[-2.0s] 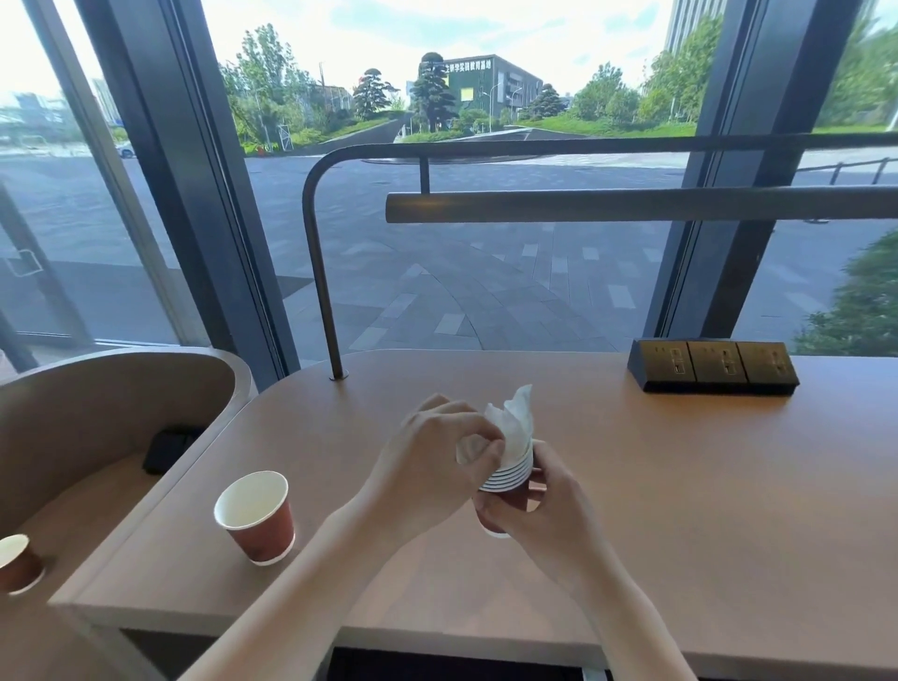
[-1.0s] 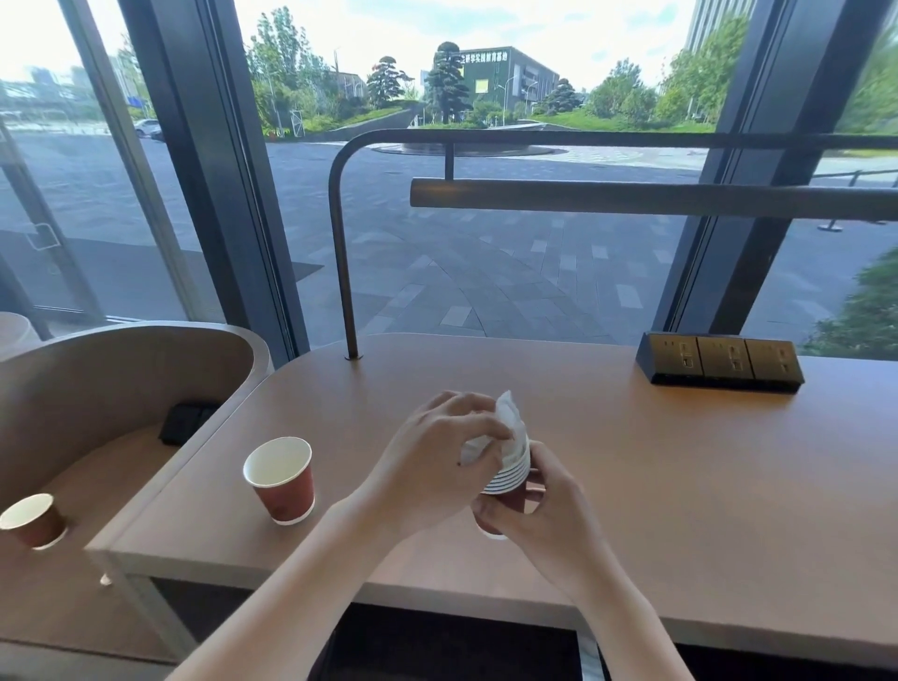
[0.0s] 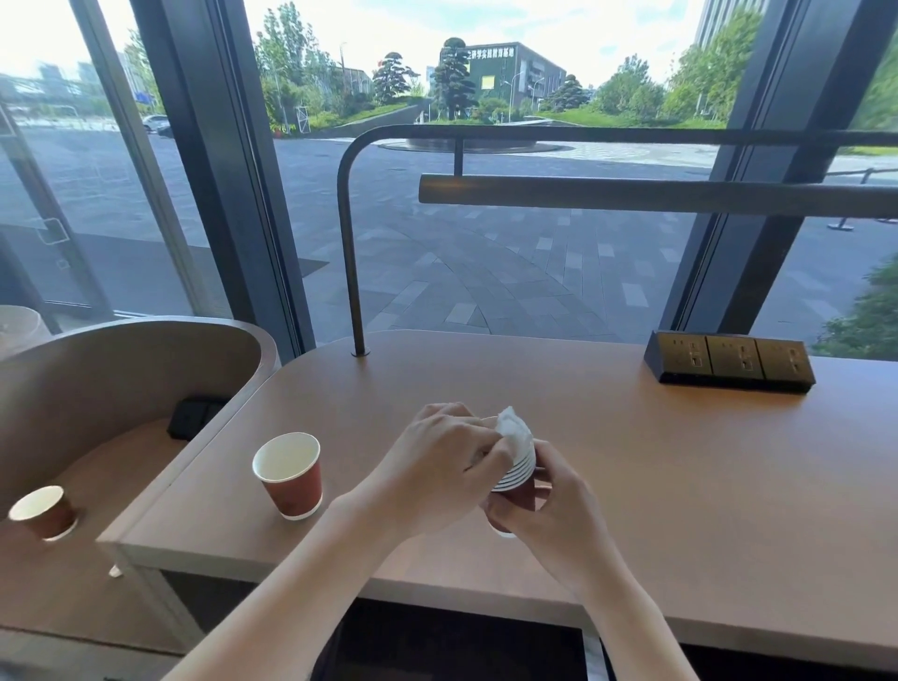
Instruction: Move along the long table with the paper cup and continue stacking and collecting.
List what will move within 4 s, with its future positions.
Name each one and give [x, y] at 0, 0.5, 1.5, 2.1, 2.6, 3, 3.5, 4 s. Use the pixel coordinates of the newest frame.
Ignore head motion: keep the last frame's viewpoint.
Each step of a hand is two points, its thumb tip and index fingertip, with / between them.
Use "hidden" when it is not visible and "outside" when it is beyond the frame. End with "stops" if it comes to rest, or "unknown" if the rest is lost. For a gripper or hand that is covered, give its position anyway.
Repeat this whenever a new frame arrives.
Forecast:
stack of red paper cups: [514, 487] [521, 482] [363, 440] [267, 413] [271, 458] [253, 457] outside outside
red paper cup: [290, 475] [290, 475] [290, 475] [290, 475] [290, 475] [254, 497] hidden hidden
white tissue: [511, 431] [525, 447] [361, 407] [281, 388] [284, 437] [265, 431] outside outside
left hand: [509, 433]/[503, 467] [522, 445]/[511, 464] [260, 407]/[275, 402] [218, 422]/[237, 424] [221, 440]/[247, 442] [181, 445]/[205, 445] outside outside
right hand: [478, 497]/[498, 451] [492, 501]/[508, 455] [345, 469]/[361, 418] [248, 438]/[280, 383] [254, 484]/[281, 429] [223, 481]/[258, 435] outside outside

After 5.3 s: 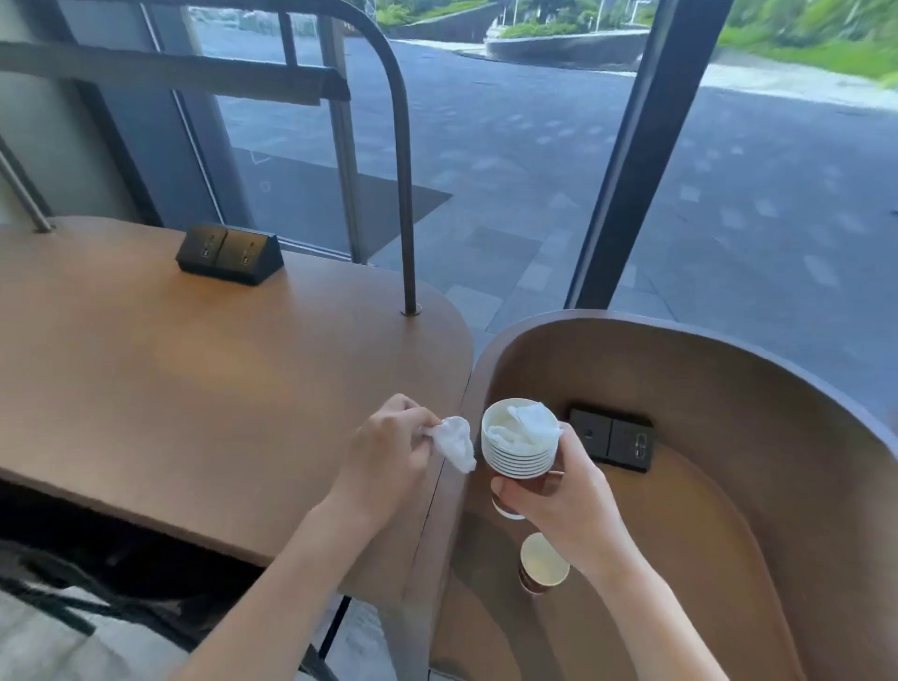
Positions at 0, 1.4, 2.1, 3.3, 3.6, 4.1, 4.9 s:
stack of red paper cups: [518, 456] [758, 592] [849, 627] [837, 647] [873, 624] outside [891, 664]
crumpled white tissue: [453, 441] [755, 551] [854, 598] hidden hidden hidden hidden
small twisted tissue: [680, 658] [680, 658] [680, 658] [735, 601] [798, 537] outside hidden
left hand: [424, 437]/[441, 433] [772, 552]/[750, 550] [803, 549]/[809, 560] [723, 608]/[722, 606] [807, 540]/[803, 560] outside outside
right hand: [498, 488]/[519, 440] [706, 622]/[743, 547] [813, 664]/[850, 598] [799, 661]/[843, 637] [830, 647]/[874, 610] outside outside/[867, 614]

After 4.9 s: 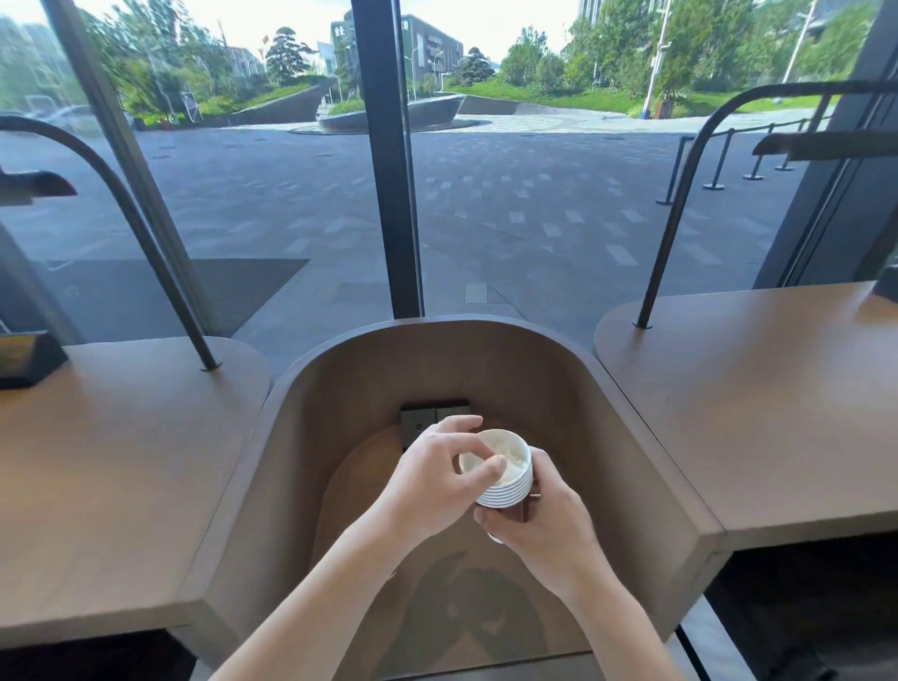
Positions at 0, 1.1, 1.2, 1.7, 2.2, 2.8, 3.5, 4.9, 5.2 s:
stack of red paper cups: [508, 483] [399, 465] [392, 471] [373, 504] [375, 540] [398, 492] [491, 401] hidden hidden
red paper cup: [375, 549] [375, 549] [375, 549] [375, 549] [375, 549] [392, 530] hidden hidden hidden
left hand: [502, 461]/[504, 466] [329, 501]/[337, 499] [329, 517]/[336, 511] [336, 550]/[338, 548] [326, 563]/[332, 557] [345, 516]/[353, 507] [438, 410]/[446, 403] unknown
right hand: [480, 519]/[498, 459] [387, 496]/[397, 456] [380, 503]/[391, 462] [365, 535]/[372, 489] [369, 572]/[378, 533] [387, 508]/[402, 477] [479, 419]/[501, 375] unknown

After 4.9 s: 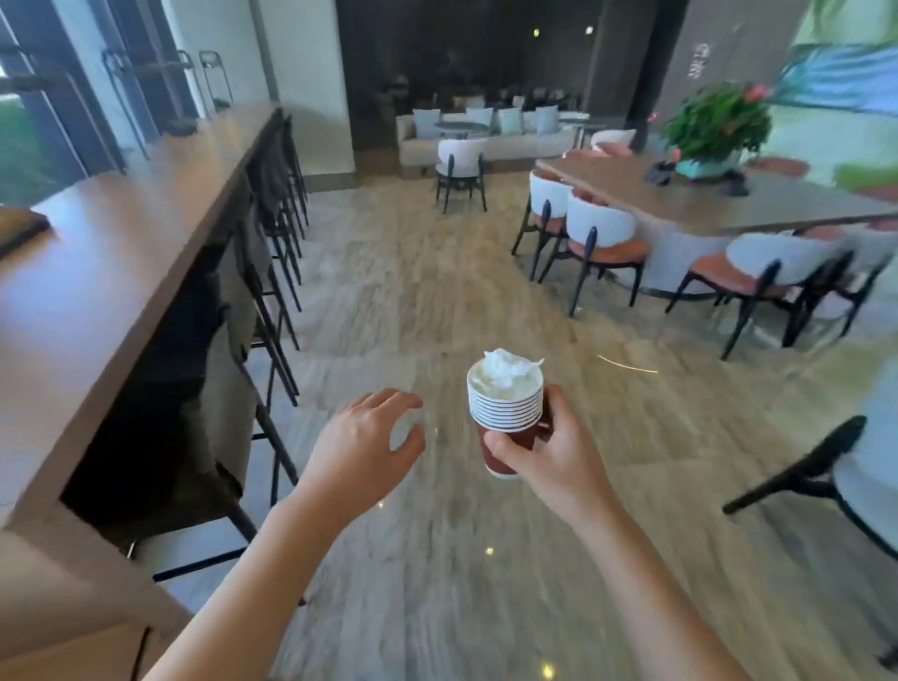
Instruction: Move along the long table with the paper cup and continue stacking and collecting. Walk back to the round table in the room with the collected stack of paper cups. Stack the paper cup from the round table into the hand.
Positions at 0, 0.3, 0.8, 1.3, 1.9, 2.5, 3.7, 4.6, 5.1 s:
stack of red paper cups: [505, 414] [682, 396] outside outside outside outside outside outside outside
left hand: [419, 428]/[421, 403] [585, 387]/[589, 374] [818, 411]/[826, 410] outside outside outside outside outside outside
right hand: [486, 438]/[510, 402] [655, 411]/[691, 384] [891, 460]/outside outside outside outside outside outside outside

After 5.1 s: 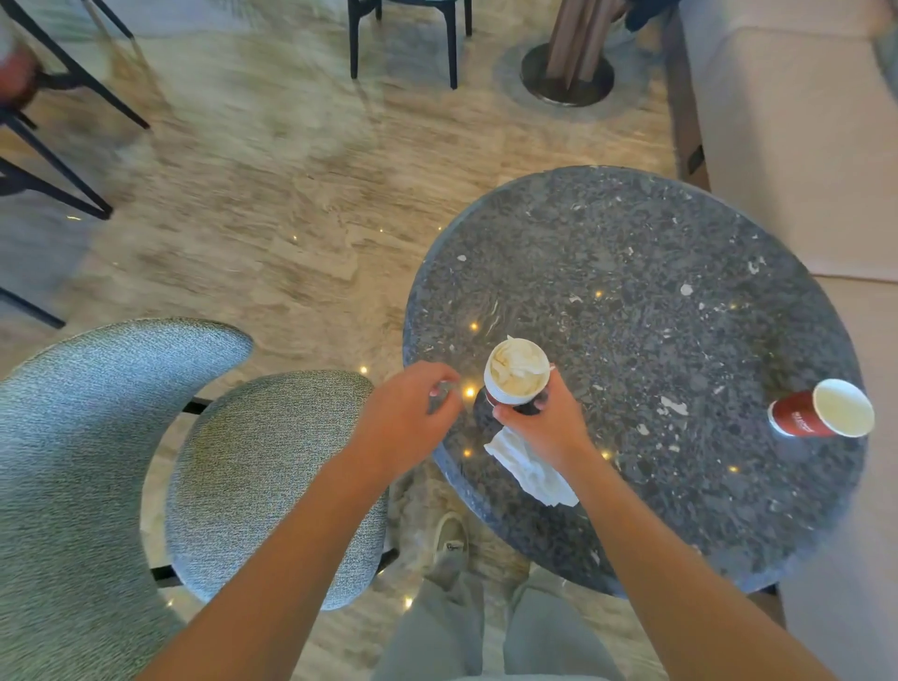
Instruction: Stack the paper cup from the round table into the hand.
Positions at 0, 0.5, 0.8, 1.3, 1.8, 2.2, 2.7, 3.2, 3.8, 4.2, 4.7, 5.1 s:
stack of red paper cups: [515, 378] [556, 326] [657, 291] [726, 289] [794, 358] [754, 398] [655, 452] [652, 462] [692, 445] [827, 417] outside outside
crumpled white napkin: [530, 469] [530, 469] [530, 469] [530, 469] [530, 469] [530, 469] [530, 469] [540, 470] [600, 428] [884, 370] outside outside
left hand: [459, 390]/[461, 377] [471, 347]/[476, 327] [551, 299]/[558, 278] [613, 308]/[608, 280] [666, 413]/[654, 385] [640, 460]/[628, 441] [564, 494]/[544, 463] [551, 495]/[528, 454] [599, 438]/[598, 432] [884, 386]/[886, 371] outside outside
right hand: [495, 412]/[515, 371] [526, 366]/[564, 321] [608, 339]/[667, 288] [673, 335]/[741, 266] [775, 412]/[781, 329] [739, 445]/[750, 376] [647, 493]/[652, 436] [642, 502]/[643, 446] [689, 489]/[675, 421] [804, 463]/[813, 398] outside outside

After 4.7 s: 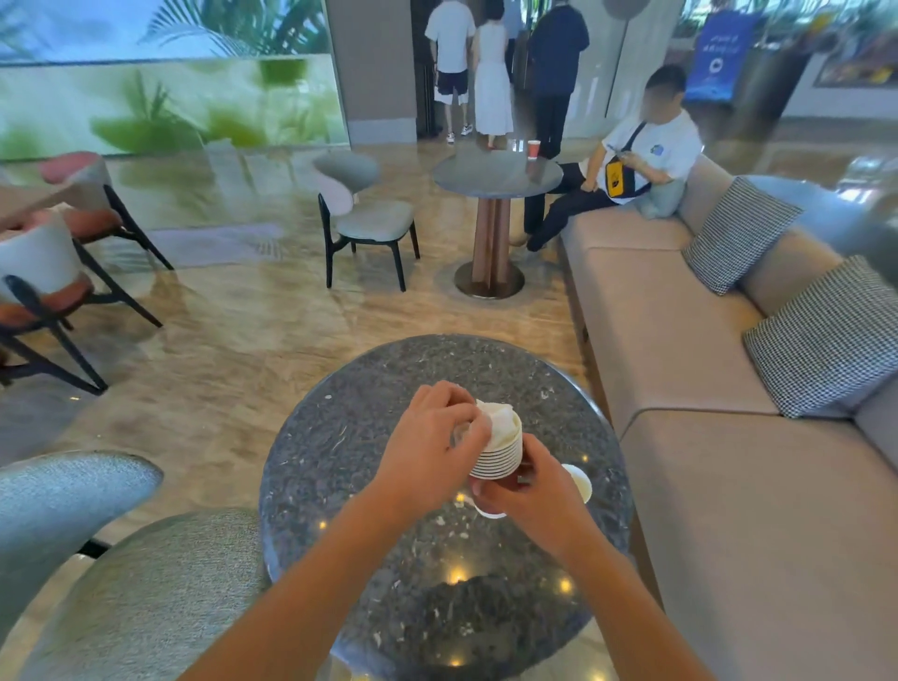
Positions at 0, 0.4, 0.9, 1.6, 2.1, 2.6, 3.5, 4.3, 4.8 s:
stack of red paper cups: [498, 456] [516, 476] [507, 468] [448, 423] [476, 394] [626, 393] [640, 444] [557, 432] [458, 473]
red paper cup: [578, 484] [578, 484] [578, 484] [578, 484] [578, 484] [578, 484] [578, 476] [505, 365] [422, 410]
crumpled white napkin: [492, 420] [499, 442] [505, 442] [448, 395] [482, 369] [623, 371] [633, 426] [545, 408] hidden
left hand: [486, 417]/[488, 429] [501, 453]/[499, 431] [506, 428]/[508, 447] [390, 385]/[397, 388] [414, 389]/[417, 376] [571, 443]/[564, 431] [609, 489]/[568, 462] [531, 380]/[481, 344] [442, 422]/[393, 379]
right hand: [470, 486]/[491, 448] [494, 510]/[509, 463] [482, 502]/[500, 453] [430, 453]/[449, 413] [457, 420]/[478, 388] [614, 415]/[621, 388] [630, 471]/[646, 431] [553, 465]/[556, 425] [451, 508]/[455, 460]

